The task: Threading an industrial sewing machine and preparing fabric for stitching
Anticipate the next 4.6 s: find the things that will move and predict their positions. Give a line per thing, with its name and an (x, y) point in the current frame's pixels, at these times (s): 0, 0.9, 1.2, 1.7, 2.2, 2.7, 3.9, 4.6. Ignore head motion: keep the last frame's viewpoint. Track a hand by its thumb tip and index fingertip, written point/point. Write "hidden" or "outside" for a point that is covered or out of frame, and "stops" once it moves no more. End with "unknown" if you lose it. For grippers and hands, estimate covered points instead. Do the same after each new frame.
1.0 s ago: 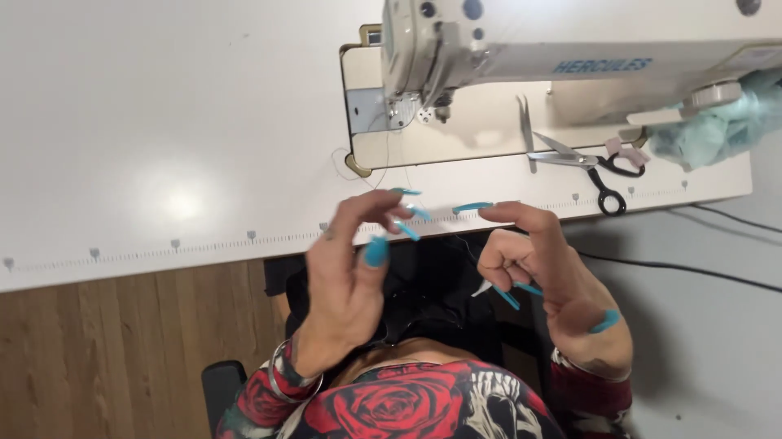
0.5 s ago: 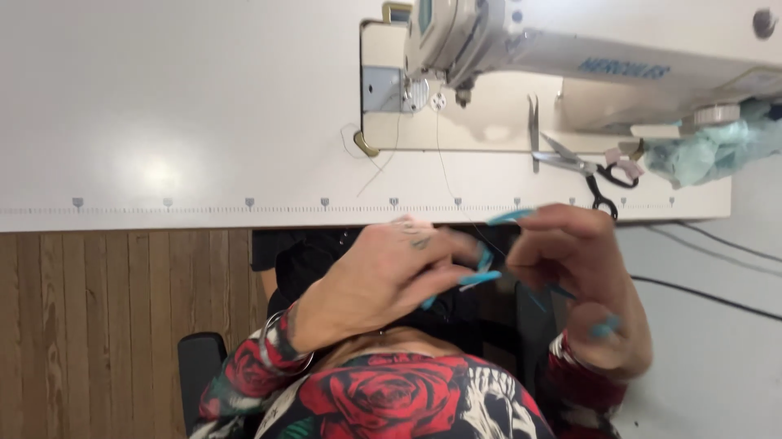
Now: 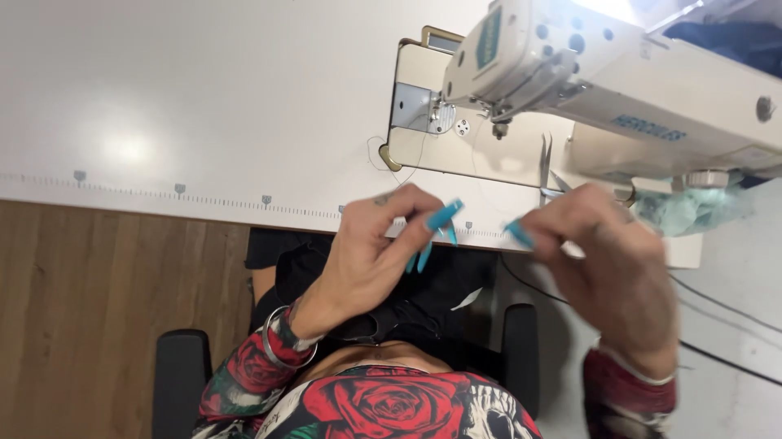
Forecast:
thin dark sewing thread: (481, 195) (513, 249) (530, 248) (526, 224) (449, 145) (423, 134) (412, 136) (413, 133)
left hand: (434, 214)/(443, 222) (507, 281)/(514, 274) (496, 267)/(499, 275) (509, 253)/(500, 264) (482, 270)/(484, 237) (380, 225)/(391, 208) (380, 200)/(387, 190) (372, 198)/(387, 190)
right hand: (525, 228)/(528, 221) (584, 247)/(574, 251) (609, 222)/(588, 247) (578, 208)/(565, 228) (526, 165)/(532, 168) (482, 126)/(495, 135) (470, 131)/(475, 141) (465, 125)/(467, 139)

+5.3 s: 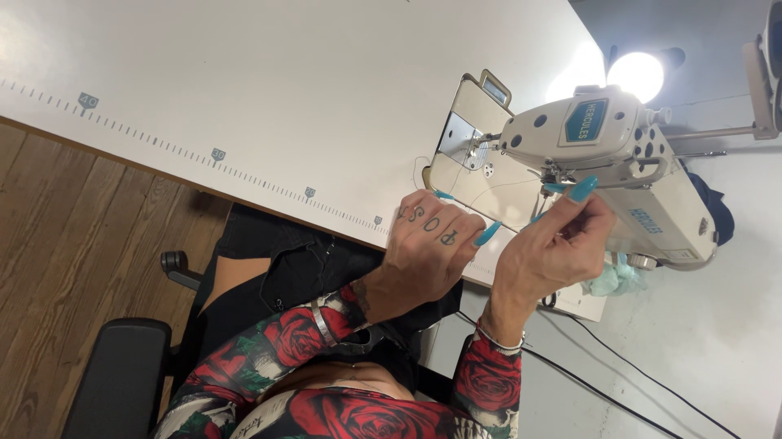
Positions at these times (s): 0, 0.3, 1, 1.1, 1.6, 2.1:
black-handled scissors: (547, 299) (547, 299) (547, 299) (547, 299) (573, 271) (571, 278)
thin dark sewing thread: (513, 184) (511, 185) (539, 241) (547, 267) (571, 264) (626, 289)
left hand: (482, 233)/(481, 226) (481, 233)/(478, 225) (548, 327)/(565, 287) (562, 334)/(557, 329) (554, 311)/(546, 318) (636, 286)/(613, 289)
right hand: (589, 193)/(570, 202) (584, 194)/(564, 198) (635, 321)/(614, 320) (668, 341)/(655, 348) (586, 303)/(597, 283) (580, 312)/(589, 303)

